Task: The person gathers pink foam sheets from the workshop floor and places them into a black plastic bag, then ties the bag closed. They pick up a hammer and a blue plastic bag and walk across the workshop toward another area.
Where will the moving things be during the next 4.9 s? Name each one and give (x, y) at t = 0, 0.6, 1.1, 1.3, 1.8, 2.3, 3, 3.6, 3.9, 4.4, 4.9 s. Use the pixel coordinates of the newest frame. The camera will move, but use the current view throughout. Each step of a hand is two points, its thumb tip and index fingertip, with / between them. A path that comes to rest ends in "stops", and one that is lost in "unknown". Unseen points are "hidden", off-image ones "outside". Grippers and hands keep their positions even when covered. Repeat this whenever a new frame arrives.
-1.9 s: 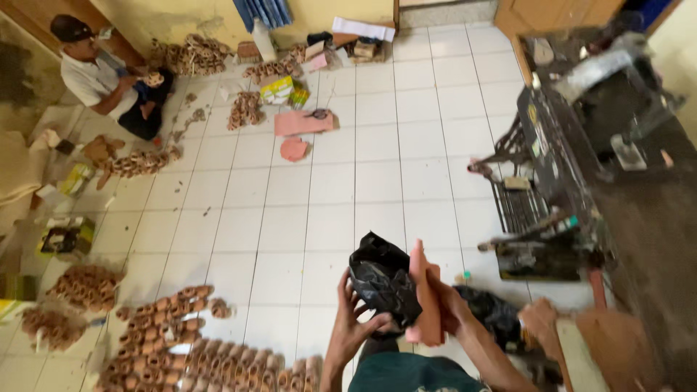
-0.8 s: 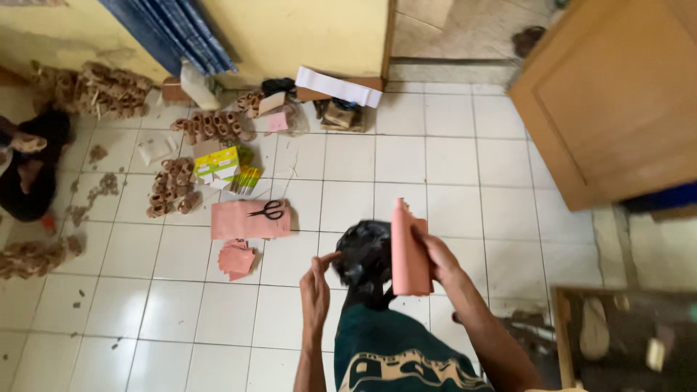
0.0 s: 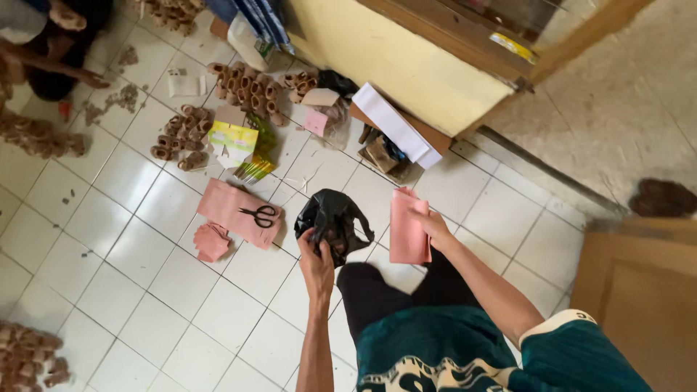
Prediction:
small black plastic bag: (330, 225) (330, 186) (325, 180) stops
folded pink foam sheets: (409, 226) (380, 204) stops
large black plastic bag: (396, 150) (396, 150) (399, 145) (404, 145) (380, 199) (352, 216) (350, 216) (340, 222) (339, 228) (343, 226) (346, 222)
small wooden block: (380, 155) (380, 155) (380, 155) (384, 161) (348, 180) stops
left hand: (323, 242)/(313, 232) (341, 182)/(325, 175) (361, 174)/(358, 170) (388, 159)/(377, 153) (367, 192)/(362, 188) (340, 222)/(322, 218) (356, 240)/(349, 238) (335, 241)/(328, 234) (342, 249)/(332, 240) (342, 244)/(325, 229) (341, 210)/(337, 208)
right hand: (410, 212)/(409, 212) (364, 200)/(356, 191) (407, 145)/(411, 143) (407, 141)/(409, 137) (359, 186)/(357, 181) (351, 207)/(346, 191) (347, 215)/(347, 211) (368, 221)/(370, 222) (358, 224)/(349, 216) (352, 201)/(353, 199) (354, 200)/(352, 186)

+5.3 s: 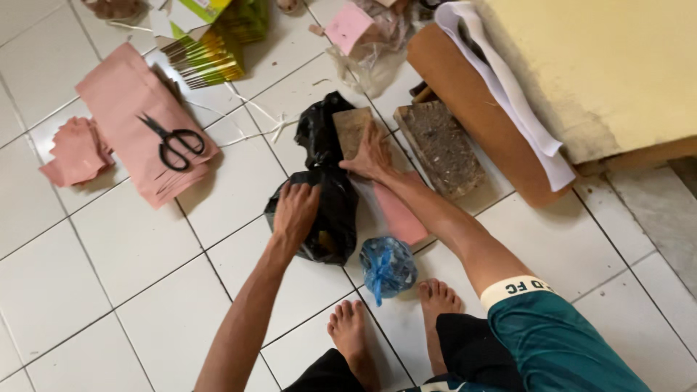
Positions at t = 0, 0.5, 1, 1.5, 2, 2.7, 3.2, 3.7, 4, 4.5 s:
small wooden block: (355, 133) (434, 143) (434, 143) (451, 123) (466, 101) stops
large dark wooden block: (440, 149) (440, 149) (440, 149) (464, 143) (468, 113) stops
roll of brown and white sheets: (490, 103) (490, 103) (549, 39) (531, 12) (493, 52) (494, 70) stops
black metal hammer: (418, 89) (418, 89) (418, 89) (418, 89) (418, 89) (424, 68) (391, 58) (397, 47) (382, 32) (393, 62)
wooden-handled hammer: (424, 96) (424, 96) (424, 96) (424, 96) (424, 96) (424, 96) (424, 96) (366, 68) (378, 76) (378, 76)
left hand: (313, 198)/(319, 185) (296, 205)/(311, 193) (312, 251)/(334, 217) (458, 131)/(427, 129) (463, 158)/(446, 162) (316, 247)/(296, 207) (322, 249)/(305, 214) (311, 252)/(297, 225) (314, 238)/(303, 215) (309, 249)/(290, 214)
right hand: (332, 163)/(370, 104) (435, 166)/(466, 113) (571, 89)/(603, 40) (561, 83)/(603, 23) (488, 114)/(519, 58) (406, 75)/(408, 67) (405, 48)/(401, 47) (413, 40)/(418, 41) (415, 30)/(415, 32) (388, 72)/(396, 68)

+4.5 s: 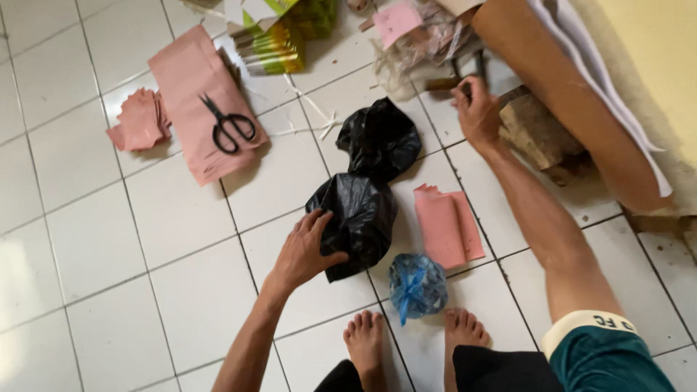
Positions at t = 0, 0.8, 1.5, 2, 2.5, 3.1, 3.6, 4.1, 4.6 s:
small black plastic bag: (379, 138) (379, 138) (312, 132) (289, 178) (280, 178) stops
large black plastic bag: (353, 221) (348, 218) (346, 221) (346, 221) (367, 215) (425, 93) (418, 98) stops
blue plastic bag: (417, 286) (417, 286) (417, 286) (417, 286) (417, 286) (417, 286) (417, 286) (417, 286) (375, 229)
black metal hammer: (466, 78) (444, 157) (444, 157) (444, 157) (444, 157) (444, 157) (432, 177) (372, 159) (372, 159)
left hand: (342, 254)/(329, 215) (303, 229)/(290, 211) (295, 152)/(230, 124) (287, 176)/(234, 166) (348, 205)/(349, 198) (334, 215)/(337, 208) (360, 233)/(356, 223) (393, 275)/(382, 264) (378, 228)/(377, 220)
right hand: (455, 86)/(464, 83) (371, 183)/(368, 163) (358, 134)/(353, 130) (413, 296)/(412, 265) (365, 187)/(356, 184) (454, 72)/(452, 56) (423, 188)/(438, 179) (415, 238)/(422, 221) (384, 235)/(377, 208)

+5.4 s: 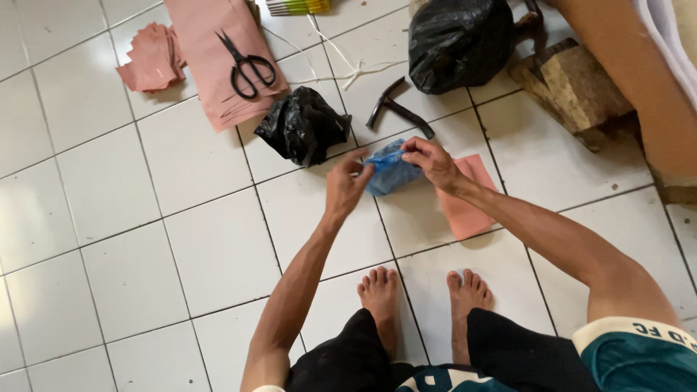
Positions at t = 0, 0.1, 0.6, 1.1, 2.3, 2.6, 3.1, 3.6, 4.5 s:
small black plastic bag: (303, 126) (303, 126) (300, 122) (353, 146) (342, 155) (332, 158) (332, 163) (359, 157) (334, 148)
blue plastic bag: (392, 168) (388, 170) (381, 182) (378, 191) (366, 158) (363, 168) (351, 170) (372, 155) (344, 153)
left hand: (374, 164)/(370, 151) (369, 156)/(366, 151) (343, 135)/(324, 132) (329, 168)/(320, 157) (342, 181)/(351, 181) (342, 181)/(338, 174) (340, 180)/(323, 173) (345, 153)/(326, 142) (326, 167)/(309, 137)
right hand: (397, 153)/(394, 153) (396, 155)/(395, 153) (382, 186)/(377, 160) (364, 174)/(360, 178) (368, 171)/(375, 165) (370, 148)/(394, 122) (373, 148)/(392, 120) (387, 121)/(394, 101) (347, 132)/(346, 127)

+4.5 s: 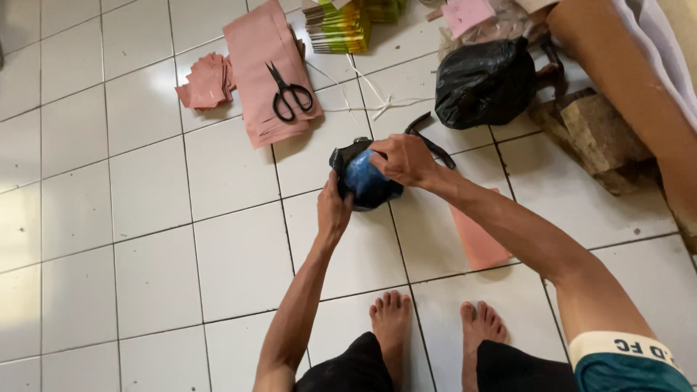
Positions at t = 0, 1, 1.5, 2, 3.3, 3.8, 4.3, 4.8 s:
small black plastic bag: (359, 174) (336, 179) (344, 181) (341, 182) (343, 168) stops
blue plastic bag: (370, 177) (332, 149) (325, 150) (339, 142) (445, 241) (435, 228) (413, 226) (397, 185)
left hand: (351, 190)/(338, 162) (332, 176)/(306, 162) (324, 178)/(306, 163) (322, 177)/(304, 164) (331, 179)/(314, 169) (331, 189)/(315, 178) (335, 189)/(320, 179) (340, 180)/(323, 160)
right hand: (374, 159)/(373, 156) (332, 123)/(327, 120) (325, 112)/(320, 108) (350, 95)/(349, 105) (403, 217)/(404, 210) (393, 205)/(401, 186) (381, 195)/(379, 183) (386, 162)/(388, 155)

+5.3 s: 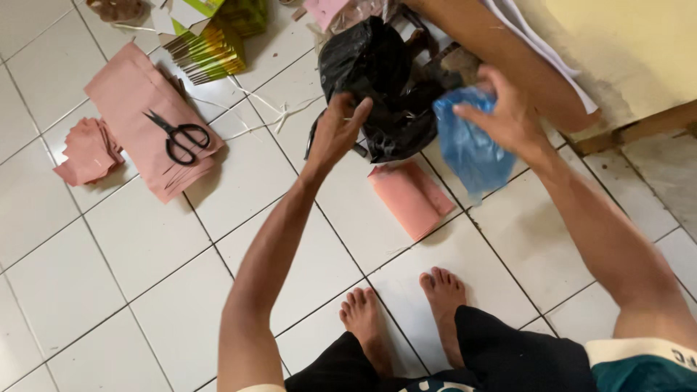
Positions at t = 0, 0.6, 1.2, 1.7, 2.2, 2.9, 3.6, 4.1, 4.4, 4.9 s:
folded pink foam sheets: (412, 198) (407, 200) (341, 214) (131, 270) outside hidden outside outside outside outside
blue plastic bag: (475, 142) (331, 197) (310, 219) (99, 297) outside hidden outside outside outside outside
black metal hammer: (316, 133) (316, 133) (316, 133) (289, 155) outside hidden outside outside outside outside
left hand: (369, 102)/(349, 95) (335, 193)/(329, 197) (348, 205)/(349, 203) (136, 263)/(145, 270) outside outside outside outside outside outside
right hand: (461, 100)/(477, 70) (398, 204)/(425, 165) (332, 173)/(340, 163) (274, 164)/(300, 160) outside unknown

